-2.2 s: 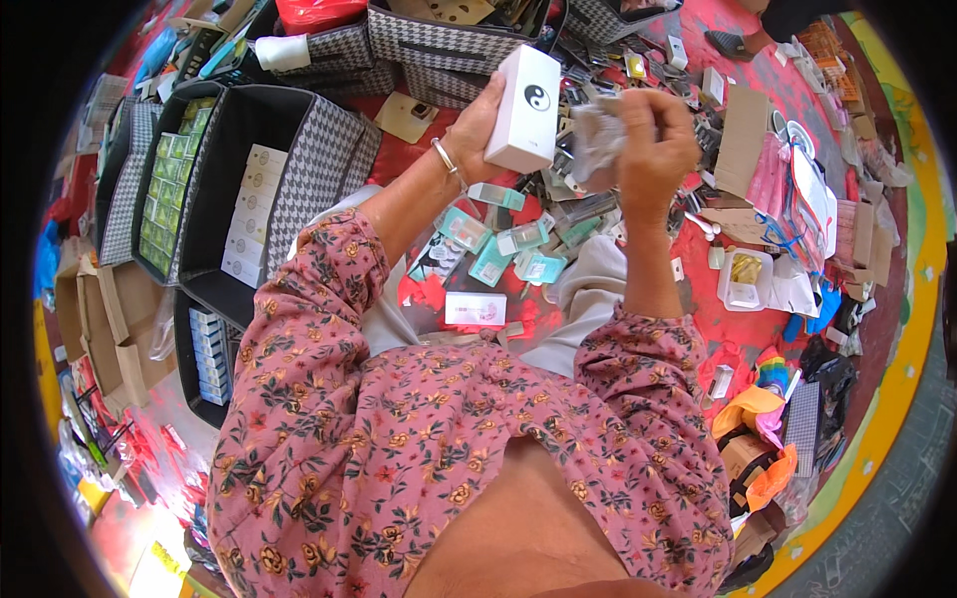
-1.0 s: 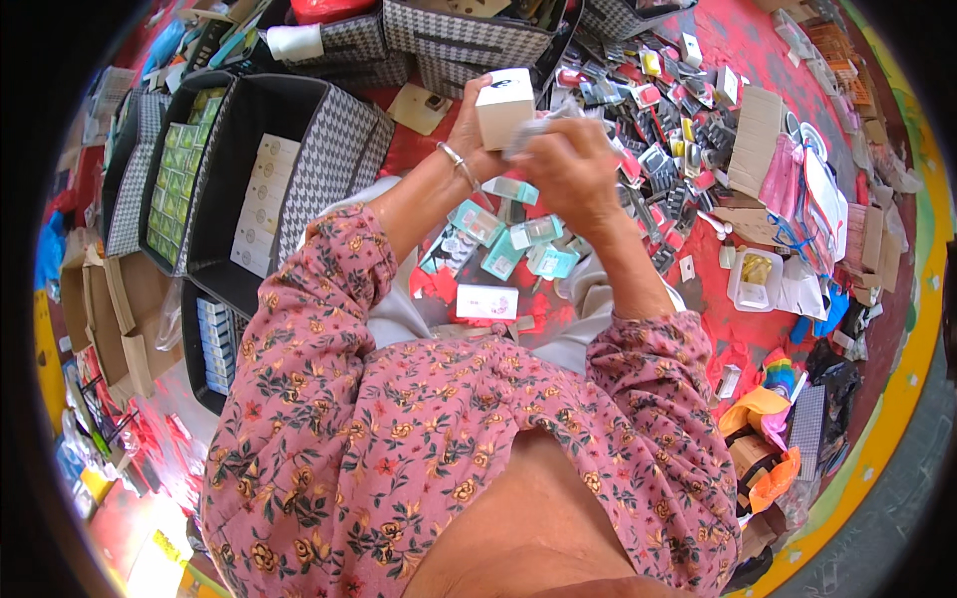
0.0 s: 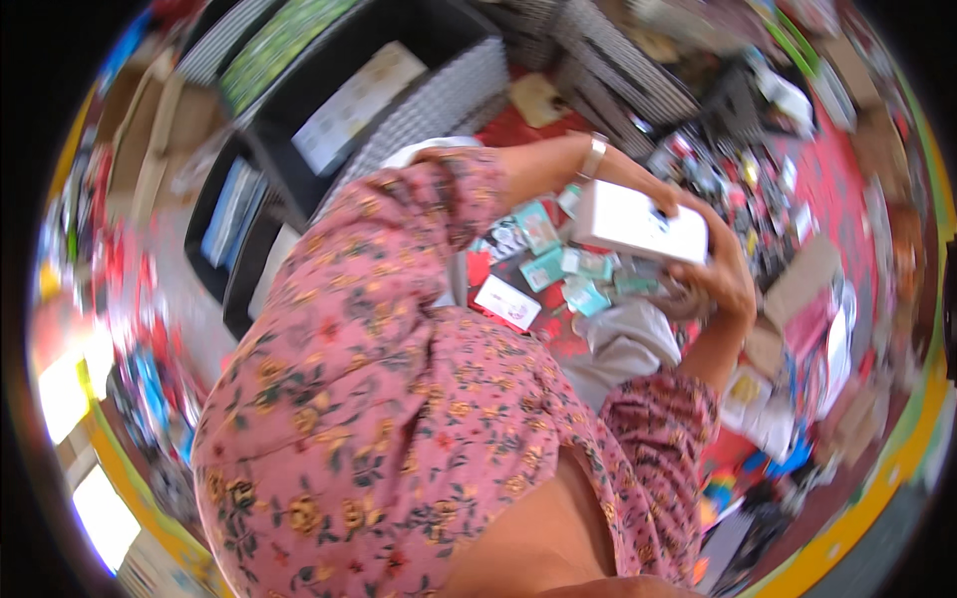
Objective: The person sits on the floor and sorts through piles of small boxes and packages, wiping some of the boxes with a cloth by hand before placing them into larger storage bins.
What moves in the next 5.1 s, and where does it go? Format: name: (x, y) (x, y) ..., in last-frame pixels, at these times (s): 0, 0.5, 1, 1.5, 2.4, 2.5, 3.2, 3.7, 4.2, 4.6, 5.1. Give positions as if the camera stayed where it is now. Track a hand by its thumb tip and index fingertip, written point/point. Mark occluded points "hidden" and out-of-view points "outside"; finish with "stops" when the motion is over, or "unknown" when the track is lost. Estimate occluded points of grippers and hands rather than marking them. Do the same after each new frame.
white rectangular box with round logos: (640, 224) (700, 143) (690, 131) (666, 125) (708, 138) (695, 133) (604, 233) (421, 2) (426, 33) (411, 38) (394, 45)
grey wiping cloth: (680, 296) (667, 226) (647, 221) (723, 240) (678, 225) (659, 225) (670, 276) (659, 248) (662, 266) (655, 268) (649, 267)
left hand: (673, 211)/(661, 225) (690, 154)/(687, 162) (682, 149)/(682, 148) (664, 105)/(673, 112) (677, 129)/(690, 133) (689, 147)/(693, 146) (578, 254)/(602, 238) (450, 5)/(458, 7) (438, 28)/(433, 35) (431, 44)/(425, 43) (445, 62)/(442, 62)
right hand: (678, 267)/(683, 200) (706, 184)/(721, 177) (691, 175)/(700, 169) (654, 189)/(679, 153) (683, 183)/(716, 184) (679, 184)/(717, 181) (655, 264)/(659, 215) (700, 202)/(704, 190) (696, 214)/(696, 213) (688, 214)/(686, 212) (680, 214)/(678, 214)

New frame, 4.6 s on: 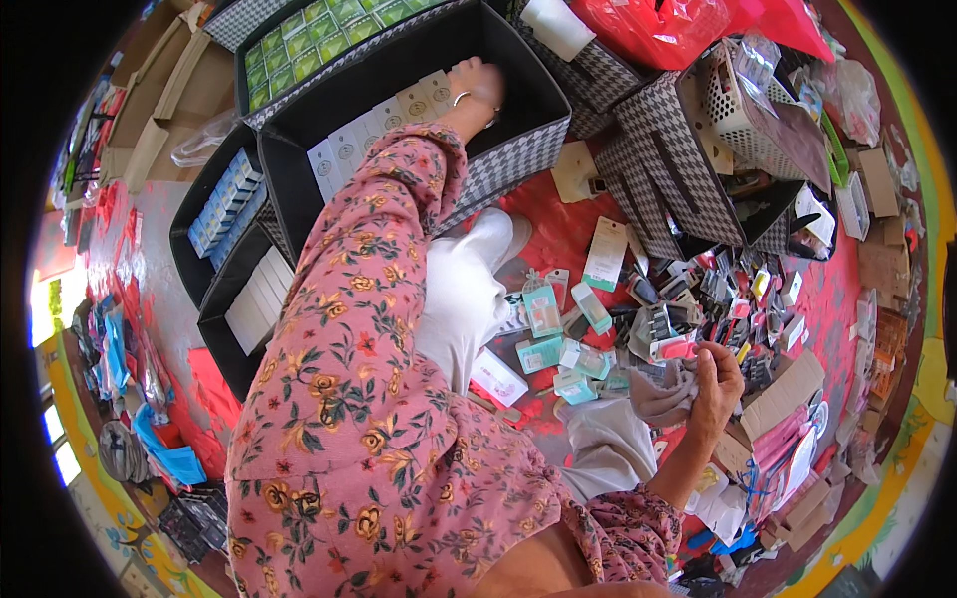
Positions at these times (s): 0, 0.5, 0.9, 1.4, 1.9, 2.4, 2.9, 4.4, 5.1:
white rectangular box with round logos: (480, 77) (460, 77) (458, 74) (467, 88) (489, 101) (489, 101) (489, 101) (489, 101) hidden
grey wiping cloth: (661, 393) (656, 390) (657, 392) (659, 392) (695, 366) (740, 383) (736, 388) (674, 253) (667, 293)
left hand: (495, 88)/(489, 83) (503, 110)/(498, 108) (489, 114)/(496, 105) (457, 104)/(476, 79) (478, 100)/(485, 71) (562, 345)/(579, 340) (572, 337)/(583, 329) (678, 257)/(691, 229) (665, 295)/(688, 276)
right hand: (705, 353)/(702, 347) (697, 350)/(695, 346) (697, 351)/(694, 348) (702, 354)/(700, 351) (748, 356)/(741, 354) (768, 401)/(769, 392) (765, 399)/(763, 392) (544, 392)/(548, 381) (613, 315)/(615, 306)

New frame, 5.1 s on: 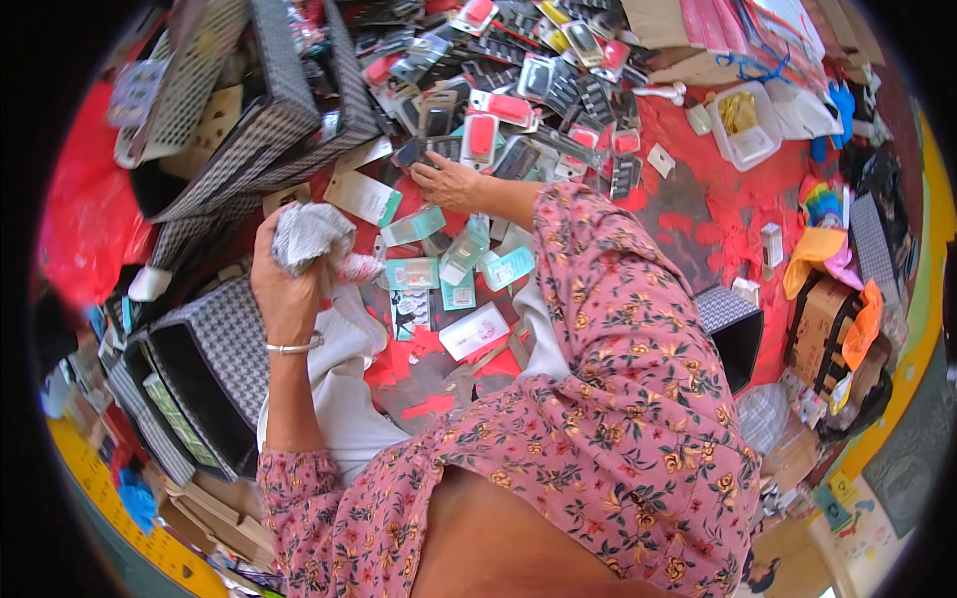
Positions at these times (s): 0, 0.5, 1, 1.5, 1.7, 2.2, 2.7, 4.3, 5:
grey wiping cloth: (316, 239) (304, 235) (306, 241) (312, 239) (330, 253) (396, 282) (407, 292) (382, 317) (375, 300)
teal and white box with clear window: hidden hidden hidden hidden (450, 144) (464, 127) (439, 186) (386, 237) (340, 224)
teal box with barcode label: hidden hidden hidden hidden hidden hidden (463, 75) (468, 125) (463, 83)
small teal and clear package: (465, 250) (465, 250) (454, 265) (405, 219) stops
left hand: (318, 242)/(296, 206) (309, 234)/(281, 203) (309, 239)/(281, 209) (314, 238)/(286, 209) (338, 248)/(317, 228) (382, 278)/(371, 254) (407, 287)/(387, 241) (375, 252)/(376, 249) (338, 237)/(345, 240)
right hand: (439, 194)/(432, 186) (473, 70)/(457, 46) (461, 261)/(448, 252) (469, 97)/(474, 85) (462, 132)/(467, 129) (474, 130)/(483, 111) (445, 177)/(445, 180) (485, 110)/(491, 113) (423, 185)/(427, 201)

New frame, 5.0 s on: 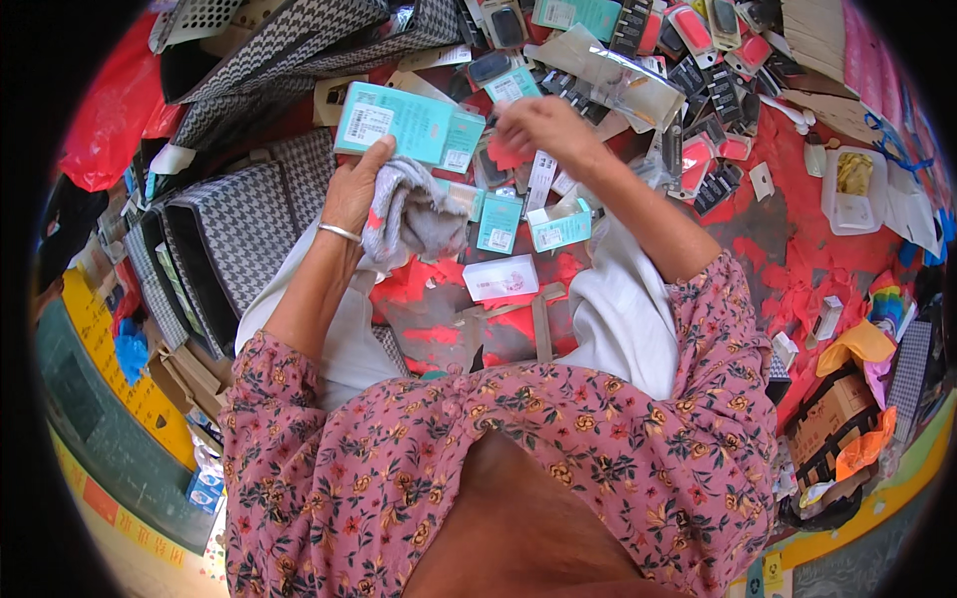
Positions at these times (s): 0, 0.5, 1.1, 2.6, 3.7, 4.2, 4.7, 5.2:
grey wiping cloth: (408, 214) (412, 192) (348, 51) (423, 68) (411, 194) (445, 171) (513, 201) (742, 167)
teal and white box with clear window: (395, 124) (375, 109) (403, 99) (403, 109) (338, 98) (366, 180) (437, 161) (702, 40)
left hand: (387, 137)/(397, 142) (369, 126)/(390, 130) (403, 90)/(418, 78) (388, 79)/(428, 89) (301, 93)/(351, 69) (322, 144)/(402, 132) (319, 206)/(418, 194) (392, 346)/(433, 327)
right hand: (499, 109)/(499, 128) (406, 193)/(406, 175) (362, 69)/(338, 23) (412, 38)/(417, 15) (383, 177)/(375, 138) (386, 137)/(421, 88) (462, 153)/(449, 103) (794, 110)/(749, 92)

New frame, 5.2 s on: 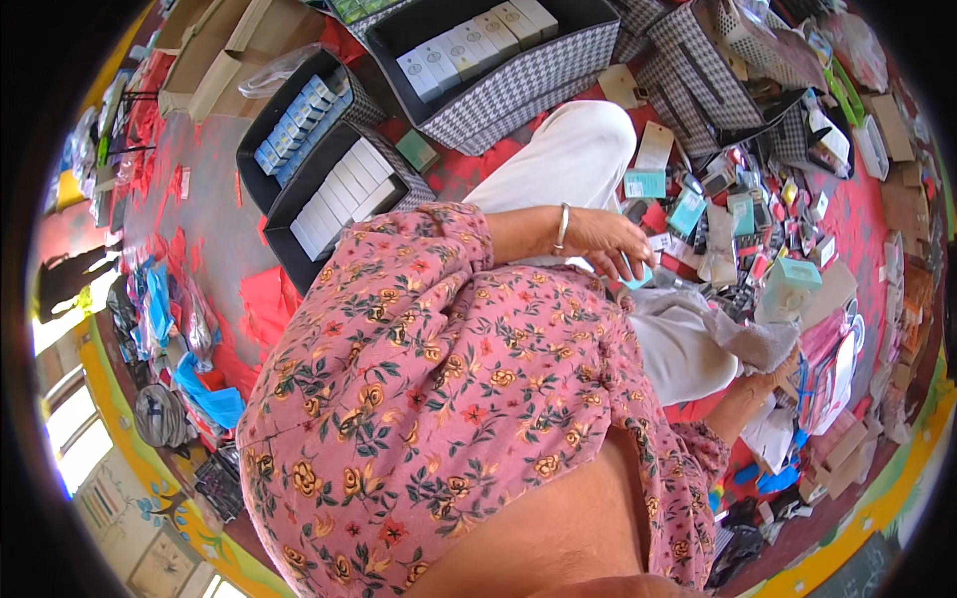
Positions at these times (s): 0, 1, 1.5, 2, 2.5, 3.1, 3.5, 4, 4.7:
grey wiping cloth: (752, 341) (703, 433) (686, 279) (678, 289) (702, 214) (746, 342) (729, 303) (725, 320) (691, 300)
teal and white box with clear window: (788, 292) (742, 379) (708, 210) (677, 181) (669, 221) (656, 208) (684, 247) (700, 249) (686, 260)
left hand: (649, 255)/(649, 269) (585, 167)/(606, 178) (656, 215)/(651, 169) (663, 122)/(705, 157) (678, 156)/(710, 205) (664, 197)/(690, 200) (686, 244)/(708, 222) (674, 261)/(705, 225) (672, 274)/(697, 237)
right hand: (792, 340)/(782, 320) (756, 420)/(749, 406) (738, 257)/(726, 241) (708, 260)/(704, 245) (718, 182)/(728, 175) (801, 351)/(794, 343) (768, 257)/(761, 249) (731, 258)/(738, 245) (729, 244)/(738, 248)

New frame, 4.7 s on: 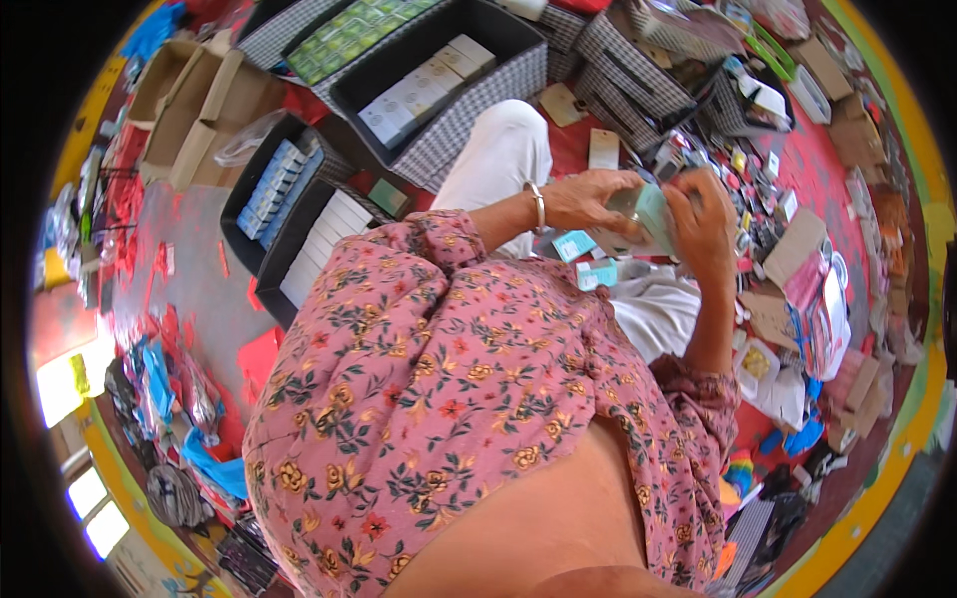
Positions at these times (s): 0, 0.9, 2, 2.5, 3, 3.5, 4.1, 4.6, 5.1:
grey wiping cloth: (658, 251) (658, 206) (730, 237) (662, 139) (717, 166) (701, 181) (682, 155) (661, 129) (690, 126)
teal and white box with clear window: (643, 218) (617, 205) (651, 122) (660, 100) (656, 101) (651, 103) (658, 95) (658, 112) (667, 129)
left hand: (634, 234)/(648, 199) (616, 212)/(618, 191) (663, 121)/(655, 112) (673, 83)/(673, 94) (643, 65)/(666, 85) (639, 68)/(656, 81) (673, 103)/(647, 83) (660, 145)/(653, 103) (655, 160)/(667, 107)
right hand: (674, 191)/(684, 192) (691, 152)/(694, 158) (783, 209)/(769, 208) (682, 65)/(689, 72) (762, 126)/(757, 134) (719, 124)/(711, 131) (652, 119)/(679, 109) (688, 86)/(694, 88) (711, 97)/(714, 99)

